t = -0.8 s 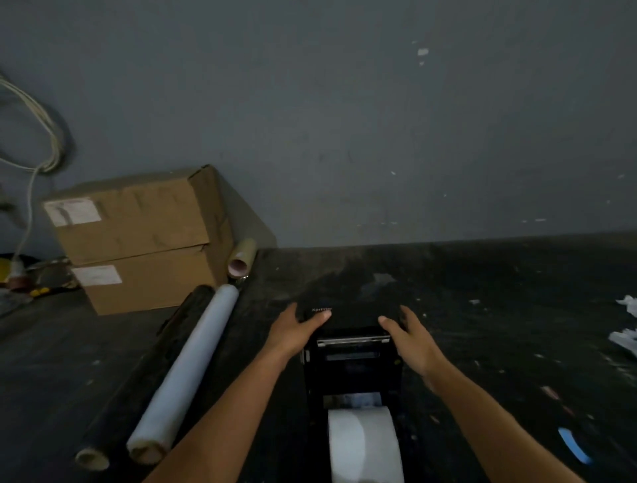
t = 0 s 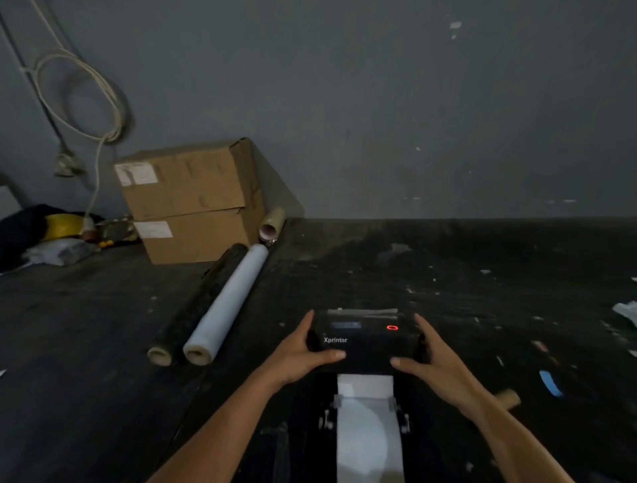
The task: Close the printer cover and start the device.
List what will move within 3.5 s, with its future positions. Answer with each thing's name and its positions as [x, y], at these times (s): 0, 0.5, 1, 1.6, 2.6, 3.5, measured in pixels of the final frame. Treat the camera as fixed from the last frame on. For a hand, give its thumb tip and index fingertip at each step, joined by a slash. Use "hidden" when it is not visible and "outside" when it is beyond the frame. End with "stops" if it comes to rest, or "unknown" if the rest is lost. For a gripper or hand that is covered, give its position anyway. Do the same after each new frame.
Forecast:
black label printer cover: [365, 339] [364, 366] [363, 369] stops
left hand: [347, 357]/[318, 309] [353, 407]/[313, 344] [352, 408]/[318, 351] [349, 406]/[314, 352] [348, 405]/[315, 353] [346, 409]/[307, 355]
right hand: [387, 363]/[413, 312] [386, 419]/[418, 361] [380, 424]/[417, 366] [380, 423]/[417, 367] [380, 425]/[417, 367] [380, 423]/[412, 371]

